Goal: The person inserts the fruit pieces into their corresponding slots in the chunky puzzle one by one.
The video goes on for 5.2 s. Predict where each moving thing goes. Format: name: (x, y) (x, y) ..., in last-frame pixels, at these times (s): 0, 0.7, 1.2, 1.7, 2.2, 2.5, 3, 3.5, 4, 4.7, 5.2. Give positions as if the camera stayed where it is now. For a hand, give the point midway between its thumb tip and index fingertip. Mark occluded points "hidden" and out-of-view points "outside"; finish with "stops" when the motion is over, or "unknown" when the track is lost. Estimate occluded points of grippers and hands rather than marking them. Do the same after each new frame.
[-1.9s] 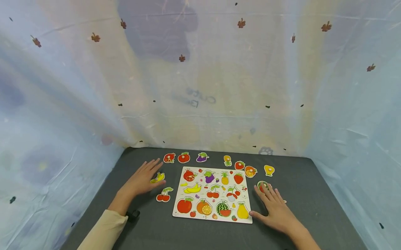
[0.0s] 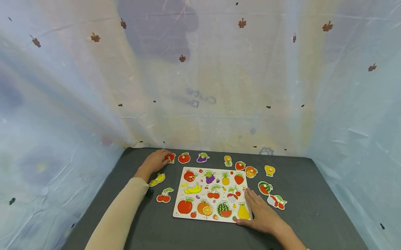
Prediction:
red pomegranate puzzle piece: (170, 158) (170, 158) (170, 160) (169, 160) (170, 161) (173, 162) (178, 164) (183, 167) (187, 171) (190, 175) (191, 176)
left hand: (167, 158) (167, 159) (166, 160) (165, 161) (166, 161) (169, 162) (175, 165) (179, 167) (184, 171) (187, 177) (188, 177)

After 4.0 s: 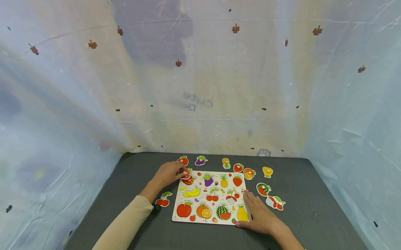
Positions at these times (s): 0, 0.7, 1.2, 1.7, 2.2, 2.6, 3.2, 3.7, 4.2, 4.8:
left hand: (182, 174) (186, 180) (186, 181) (186, 181) (186, 181) (186, 181) (188, 176) (189, 170) (190, 164) (194, 161)

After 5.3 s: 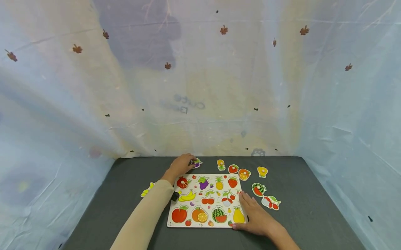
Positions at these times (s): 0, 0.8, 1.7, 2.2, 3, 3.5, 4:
purple grapes puzzle piece: (196, 163) (195, 165) (195, 166) (196, 169) (199, 179) (202, 182) (203, 183)
left hand: (193, 165) (192, 167) (193, 167) (194, 170) (197, 178) (198, 182) (200, 183)

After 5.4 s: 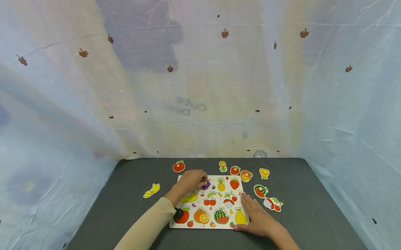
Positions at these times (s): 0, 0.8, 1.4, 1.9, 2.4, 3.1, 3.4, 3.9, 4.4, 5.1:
left hand: (204, 185) (204, 185) (205, 182) (209, 176) (211, 172) (220, 169) (221, 168) (220, 169) (218, 170) (216, 170)

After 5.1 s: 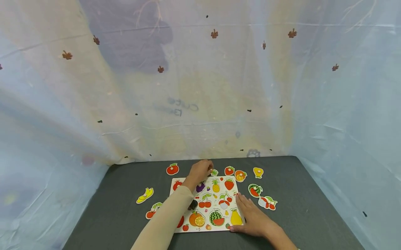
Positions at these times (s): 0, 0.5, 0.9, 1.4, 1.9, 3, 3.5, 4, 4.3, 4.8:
yellow pineapple puzzle piece: (212, 172) (211, 171) (209, 171) (209, 174) (211, 177) (216, 185) stops
left hand: (211, 171) (208, 171) (206, 172) (206, 174) (209, 178) (213, 185) stops

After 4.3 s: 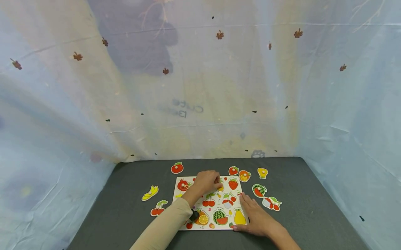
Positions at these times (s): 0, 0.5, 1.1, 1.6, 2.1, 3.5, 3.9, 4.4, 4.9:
left hand: (218, 186) (218, 187) (216, 185) (205, 186) (190, 190) (175, 214) (175, 215) unknown

